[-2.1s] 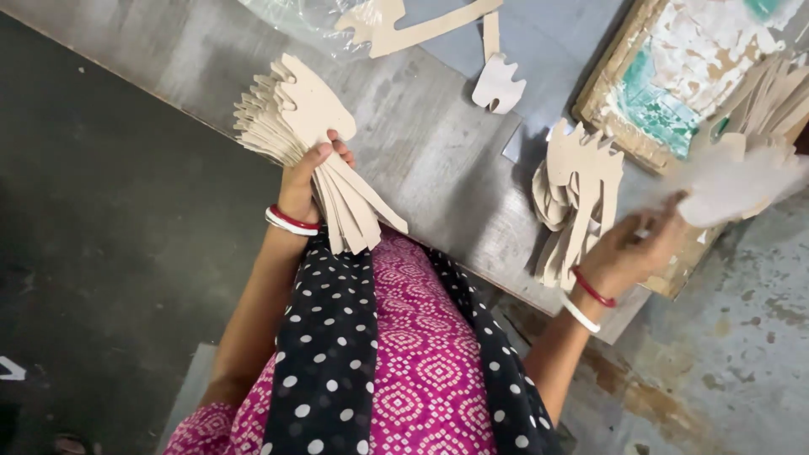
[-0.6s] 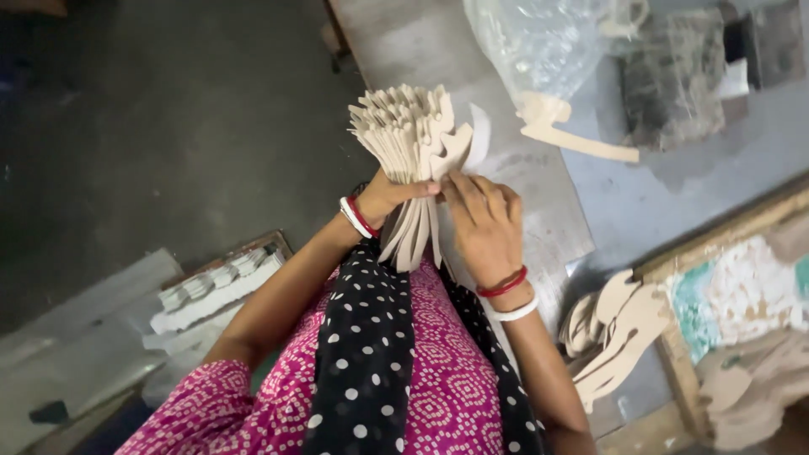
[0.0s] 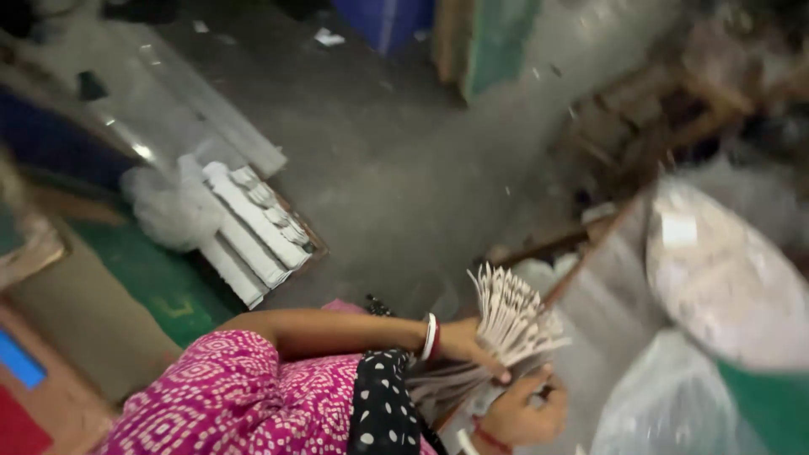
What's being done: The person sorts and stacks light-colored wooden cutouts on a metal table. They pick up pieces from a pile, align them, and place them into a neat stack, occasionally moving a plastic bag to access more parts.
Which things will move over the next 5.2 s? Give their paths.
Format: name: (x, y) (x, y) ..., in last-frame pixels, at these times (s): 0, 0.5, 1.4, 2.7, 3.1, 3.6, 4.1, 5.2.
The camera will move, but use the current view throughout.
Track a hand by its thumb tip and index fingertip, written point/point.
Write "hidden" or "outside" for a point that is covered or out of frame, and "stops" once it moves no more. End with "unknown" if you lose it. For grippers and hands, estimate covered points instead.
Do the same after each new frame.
thick bundle of beige cutouts: (503, 331) (472, 320) (482, 304) (508, 345) (520, 379) outside outside outside
single whitish cutout: (541, 348) (507, 326) (513, 293) hidden hidden hidden hidden hidden
single long-tailed beige cutout: outside outside outside outside (564, 423) outside outside hidden
left hand: (501, 377)/(513, 355) (477, 363)/(489, 338) (497, 321)/(503, 320) (503, 369)/(510, 369) (517, 403)/(523, 406) outside outside outside
right hand: (547, 367)/(544, 376) (483, 366)/(493, 346) (453, 382)/(480, 352) outside (509, 421)/(537, 419) outside outside outside

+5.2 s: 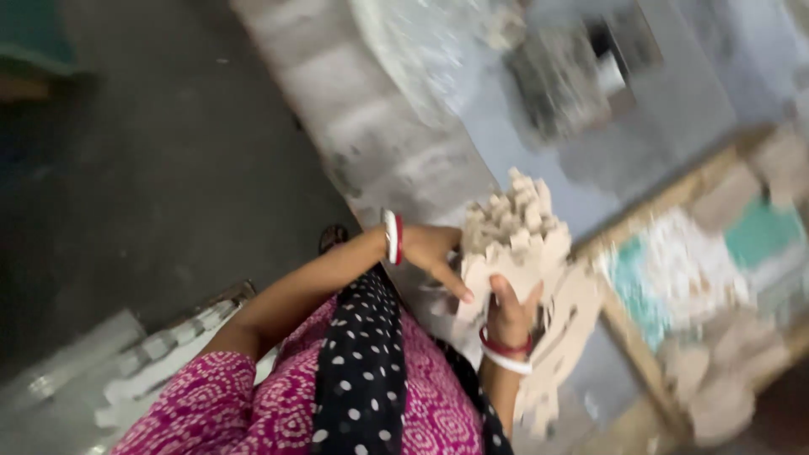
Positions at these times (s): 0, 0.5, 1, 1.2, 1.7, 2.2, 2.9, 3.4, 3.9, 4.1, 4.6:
thick bundle of beige cutouts: (512, 253) (457, 232) (451, 235) (446, 236) (438, 212) (441, 219) (456, 228) (444, 212) (440, 213) (430, 204) (508, 202)
left hand: (462, 299)/(470, 276) (436, 251)/(437, 161) (438, 238)/(417, 181) (430, 230)/(421, 185) (413, 228)/(415, 169) (405, 227)/(410, 181) (456, 210)/(454, 193) (415, 227)/(445, 180) (411, 224)/(435, 187) (405, 218)/(430, 181) (468, 195)/(520, 173)
right hand: (499, 280)/(521, 245) (445, 255)/(461, 223) (451, 277)/(459, 256) (438, 280)/(459, 255) (450, 260)/(468, 223) (416, 243)/(428, 210) (431, 237)/(439, 205) (458, 244)/(478, 203) (463, 234)/(487, 204) (449, 242)/(475, 208) (508, 249)/(546, 228)

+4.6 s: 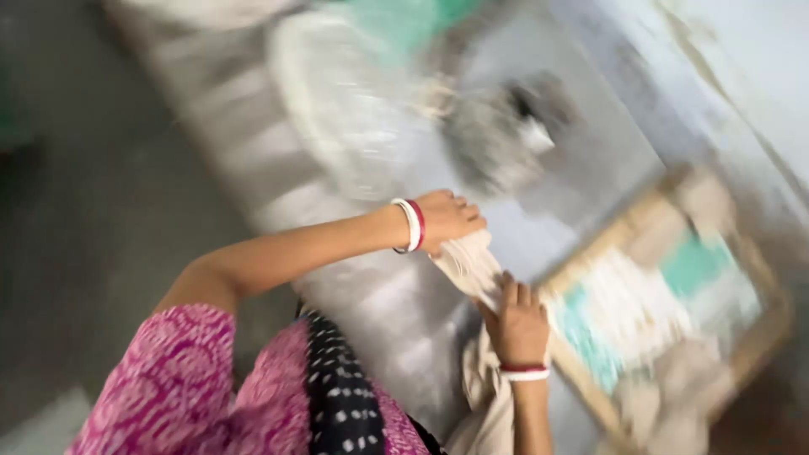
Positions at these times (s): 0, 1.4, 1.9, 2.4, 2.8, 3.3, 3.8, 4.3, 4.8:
thick bundle of beige cutouts: (470, 259) (763, 300) (759, 309) (788, 323) (790, 323) (803, 337) (785, 328) (789, 337) (784, 335)
left hand: (433, 257)/(477, 232) (797, 300)/(800, 297) (793, 302)/(801, 304) (796, 290)/outside (796, 293)/outside (790, 296)/outside (795, 297)/outside (786, 292)/outside (784, 291)/outside
right hand: (477, 304)/(509, 279) (780, 330)/(797, 349) (764, 334)/(785, 352) (766, 336)/(795, 357) (769, 333)/(793, 356) (796, 309)/outside (796, 301)/outside (776, 319)/outside (772, 313)/(791, 300)

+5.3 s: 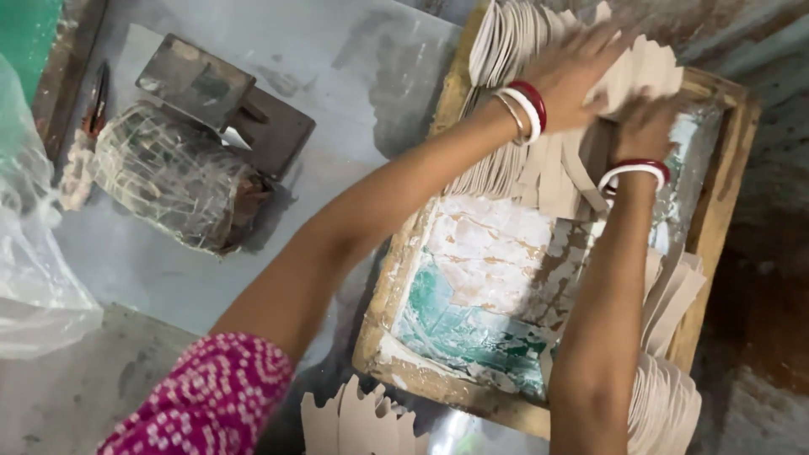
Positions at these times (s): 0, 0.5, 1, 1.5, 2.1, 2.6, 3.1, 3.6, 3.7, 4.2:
thick bundle of beige cutouts: (594, 91) (586, 77) (543, 223) stops
loose pile of beige cutouts: (364, 423) (364, 423) (364, 423) (364, 423) outside outside outside outside outside outside
left hand: (593, 91)/(613, 31) (561, 68)/(564, 22) (515, 126)/(529, 59) outside outside outside outside outside/(400, 453) outside/(404, 448) outside
right hand: (643, 83)/(686, 75) (557, 80)/(581, 34) (678, 147)/(700, 108) outside outside/(465, 452) outside outside outside outside outside

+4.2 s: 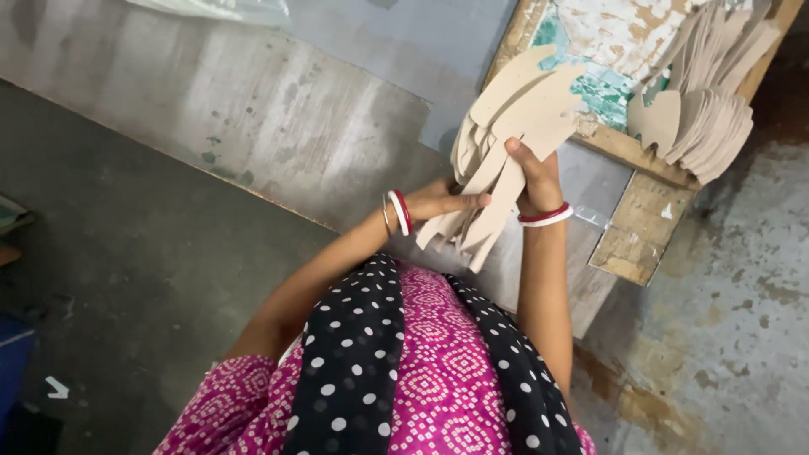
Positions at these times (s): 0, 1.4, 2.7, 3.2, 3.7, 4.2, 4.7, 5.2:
loose pile of beige cutouts: (506, 149) (415, 152) (428, 123) (428, 115) (426, 111) (422, 122) (413, 123) (412, 120)
single beige cutout strip: hidden hidden (620, 135) (407, 186) (424, 162) hidden hidden hidden
left hand: (481, 197)/(481, 172) (396, 168)/(425, 105) (415, 162)/(429, 111) (417, 166)/(431, 102) (413, 174)/(427, 98) (417, 164)/(432, 102) (423, 177)/(437, 141) (432, 169)/(431, 158)
right hand: (510, 145)/(513, 119) (443, 201)/(471, 134) (647, 156)/(629, 145) (457, 193)/(448, 181) (466, 178)/(469, 165) (454, 163)/(454, 57) (453, 162)/(465, 103) (453, 158)/(462, 105)

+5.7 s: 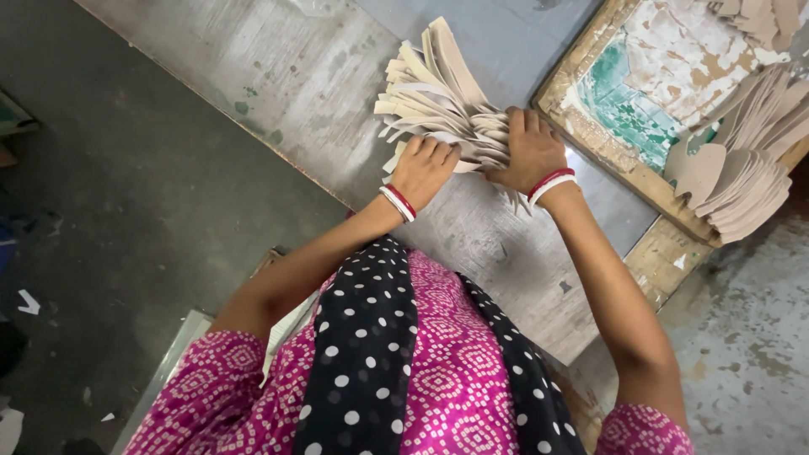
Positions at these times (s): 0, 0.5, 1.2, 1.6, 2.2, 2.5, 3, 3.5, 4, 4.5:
loose pile of beige cutouts: (453, 116) (451, 120) (453, 120) (460, 115) (451, 119) (454, 111) (464, 123) (477, 128) (469, 127) (475, 120)
left hand: (448, 164)/(455, 146) (454, 159)/(454, 149) (431, 158)/(429, 158) (380, 137)/(374, 121) (459, 187)/(457, 104) (470, 159)/(490, 77) (453, 174)/(491, 87) (480, 176)/(499, 112) (458, 150)/(505, 91) (477, 175)/(507, 80)
right hand: (484, 176)/(511, 114) (480, 190)/(511, 100) (487, 176)/(510, 113) (493, 172)/(512, 115) (481, 192)/(507, 119) (496, 179)/(502, 126) (488, 195)/(528, 137) (501, 182)/(552, 135) (479, 201)/(540, 137) (487, 173)/(528, 134)

